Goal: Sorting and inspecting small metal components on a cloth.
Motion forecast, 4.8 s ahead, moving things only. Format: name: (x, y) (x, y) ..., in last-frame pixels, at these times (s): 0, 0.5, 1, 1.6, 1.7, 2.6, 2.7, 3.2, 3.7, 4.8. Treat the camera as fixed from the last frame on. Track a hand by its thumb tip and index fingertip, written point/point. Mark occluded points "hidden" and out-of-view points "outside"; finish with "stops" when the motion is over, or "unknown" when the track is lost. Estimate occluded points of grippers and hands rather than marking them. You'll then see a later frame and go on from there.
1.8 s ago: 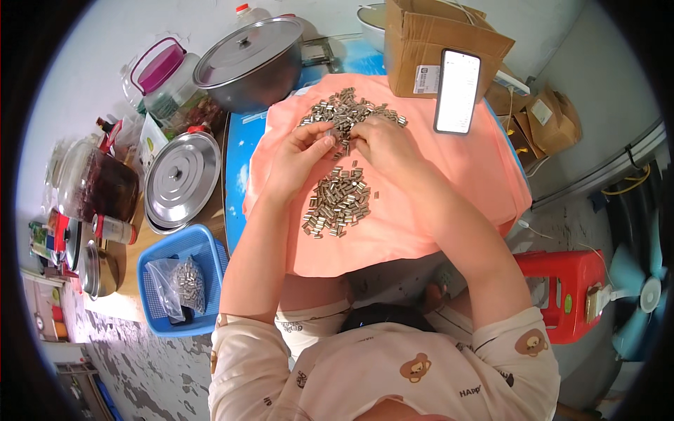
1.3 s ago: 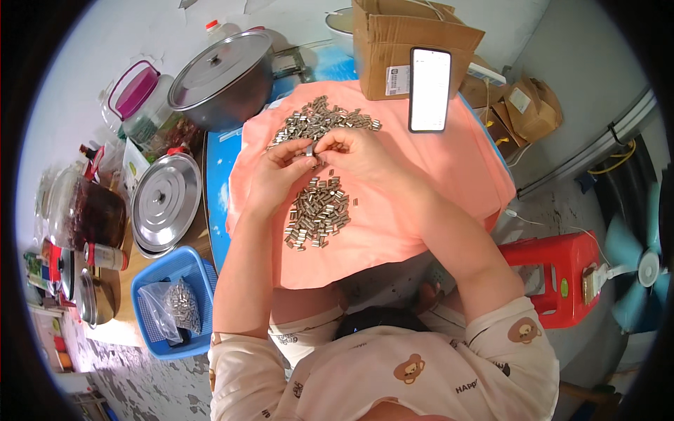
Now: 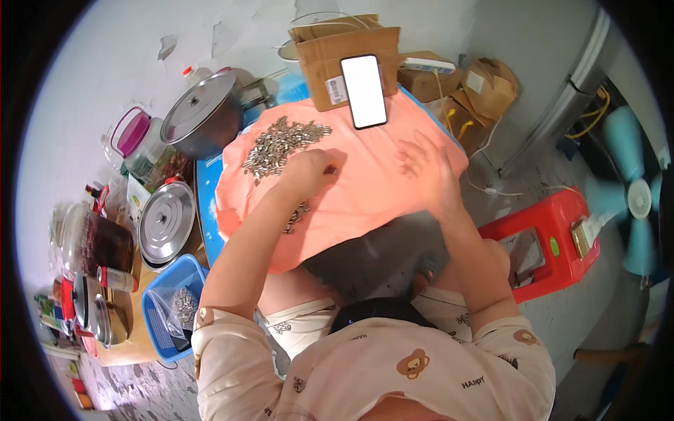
salmon pink cloth: (335, 177) (335, 177) (335, 177) (335, 177) (340, 181) (350, 179) (347, 176) (347, 175) (349, 176) (344, 179)
left hand: (334, 176)/(334, 166) (219, 184)/(270, 119) (391, 271)/(352, 160) (433, 227)/(439, 198) (437, 238)/(440, 225) (405, 136)/(419, 134) (399, 135)/(416, 133) (427, 132)/(426, 121) (404, 121)/(416, 116) (404, 128)/(420, 124)
right hand: (442, 144)/(413, 133) (336, 249)/(327, 182) (411, 124)/(391, 66) (439, 203)/(453, 190) (448, 202)/(455, 193) (435, 198)/(425, 187) (438, 182)/(429, 174) (435, 110)/(424, 107) (438, 189)/(439, 172) (412, 144)/(406, 139)

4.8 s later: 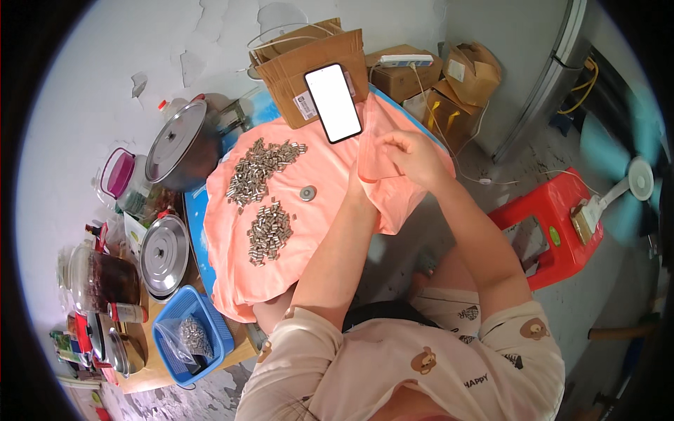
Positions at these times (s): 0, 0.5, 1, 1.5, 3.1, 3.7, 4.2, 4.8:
salmon pink cloth: (324, 195) (323, 194) (323, 196) (323, 197) (323, 195) (314, 199) (326, 199) (308, 202)
left hand: (378, 136)/(395, 128) (374, 132)/(396, 119) (349, 130)/(370, 112) (338, 131)/(369, 119) (340, 120)/(375, 117) (378, 209)/(380, 172) (396, 276)/(398, 243) (364, 280)/(368, 253)
right hand: (387, 152)/(381, 146) (392, 108)/(389, 96) (373, 133)/(376, 115) (367, 138)/(363, 122) (367, 130)/(361, 116) (417, 122)/(405, 121) (431, 179)/(440, 152) (462, 179)/(468, 156)

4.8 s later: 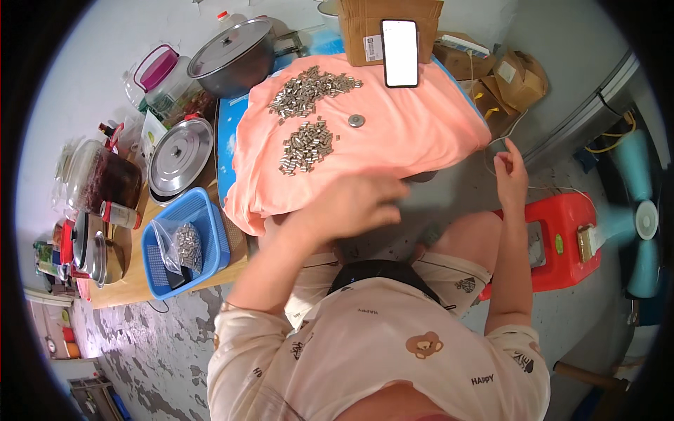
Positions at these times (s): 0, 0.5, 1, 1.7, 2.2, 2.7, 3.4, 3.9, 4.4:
small round metal ring gauge: (356, 121) (356, 114) (357, 107) (310, 110) (327, 122) (273, 83) (269, 76) (296, 93) (304, 99)
left hand: (396, 212)/(406, 188) (360, 128)/(366, 126) (356, 113)/(359, 109) (308, 114)/(309, 106) (324, 124)/(328, 115) (264, 82)/(269, 75) (260, 77)/(263, 71) (291, 88)/(296, 84) (297, 95)/(304, 91)
right hand: (496, 158)/(506, 141) (420, 138)/(415, 124) (407, 140)/(401, 130) (324, 119)/(318, 122) (345, 131)/(333, 132) (292, 112)/(287, 105) (288, 120)/(287, 115) (323, 106)/(319, 101) (320, 111)/(318, 110)

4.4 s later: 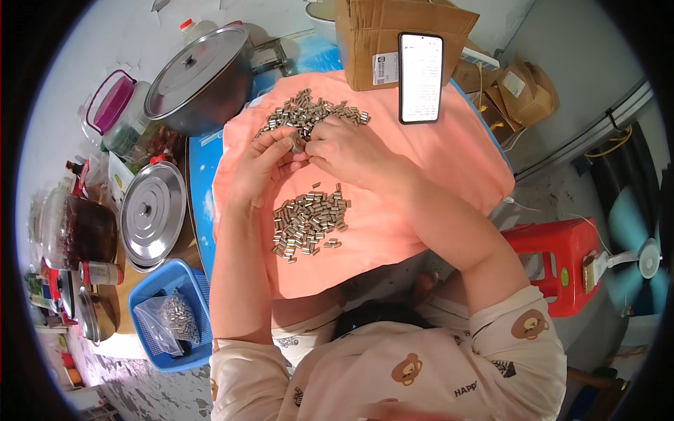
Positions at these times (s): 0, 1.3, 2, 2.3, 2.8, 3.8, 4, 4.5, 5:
small round metal ring gauge: (296, 141) (308, 151) (323, 171) (315, 159) (311, 146) (319, 160) (331, 177) (317, 153) (316, 153)
left hand: (287, 138)/(295, 130) (304, 154)/(311, 138) (320, 180)/(327, 163) (318, 171)/(323, 153) (307, 153)/(313, 136) (316, 168)/(322, 152) (327, 186)/(333, 168) (319, 164)/(320, 144) (318, 164)/(320, 145)
right hand: (317, 156)/(314, 153) (319, 146)/(318, 145) (336, 148)/(333, 146) (335, 142)/(329, 138) (322, 147)/(321, 145) (329, 136)/(330, 136) (335, 149)/(335, 146) stops

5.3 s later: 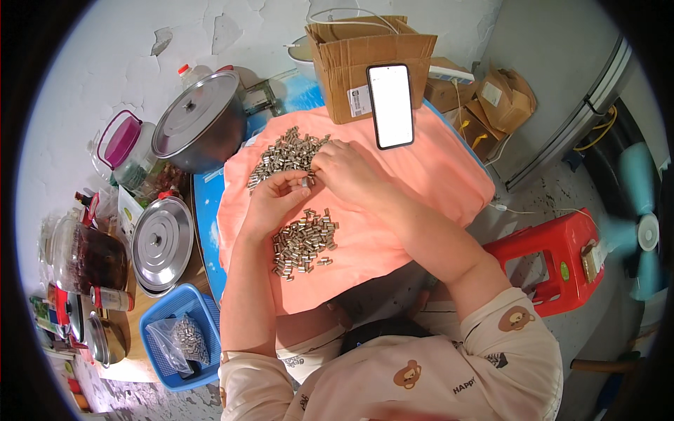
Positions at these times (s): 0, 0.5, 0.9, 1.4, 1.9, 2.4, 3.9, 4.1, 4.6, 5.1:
small round metal ring gauge: (305, 182) (299, 174) (299, 175) (315, 193) (317, 194) (316, 189) (302, 174) (299, 175) (300, 177) (319, 196)
left hand: (307, 191)/(308, 175) (297, 182)/(299, 166) (299, 181)/(300, 166) (313, 201)/(317, 186) (315, 204)/(320, 187) (313, 198)/(317, 183) (299, 180)/(302, 166) (298, 181)/(302, 166) (300, 183)/(304, 169) (319, 203)/(324, 189)
right hand: (321, 170)/(321, 167) (308, 176)/(309, 173) (311, 174)/(313, 172) (323, 157)/(325, 153) (400, 116)/(397, 116) (352, 141)/(348, 141) (311, 171)/(308, 168) (311, 175)/(308, 172) (310, 175)/(310, 177) (325, 176)/(325, 171)

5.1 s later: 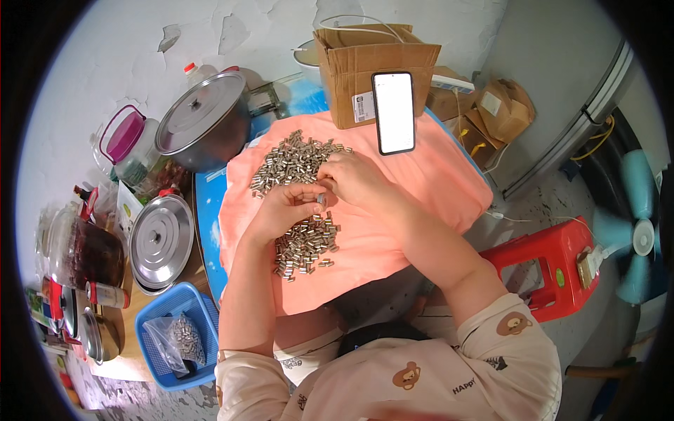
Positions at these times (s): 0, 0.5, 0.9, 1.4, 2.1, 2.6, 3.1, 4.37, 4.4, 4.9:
small round metal ring gauge: (321, 199) (316, 192) (304, 176) (307, 180) (311, 187) (324, 198) (321, 200) (314, 191) stops
left hand: (320, 206)/(326, 192) (315, 199)/(319, 185) (301, 183)/(305, 169) (306, 185)/(308, 172) (310, 191)/(315, 178) (321, 205)/(327, 191) (321, 208)/(327, 193) (312, 196)/(317, 181) (314, 198)/(319, 184) (316, 201)/(320, 187)

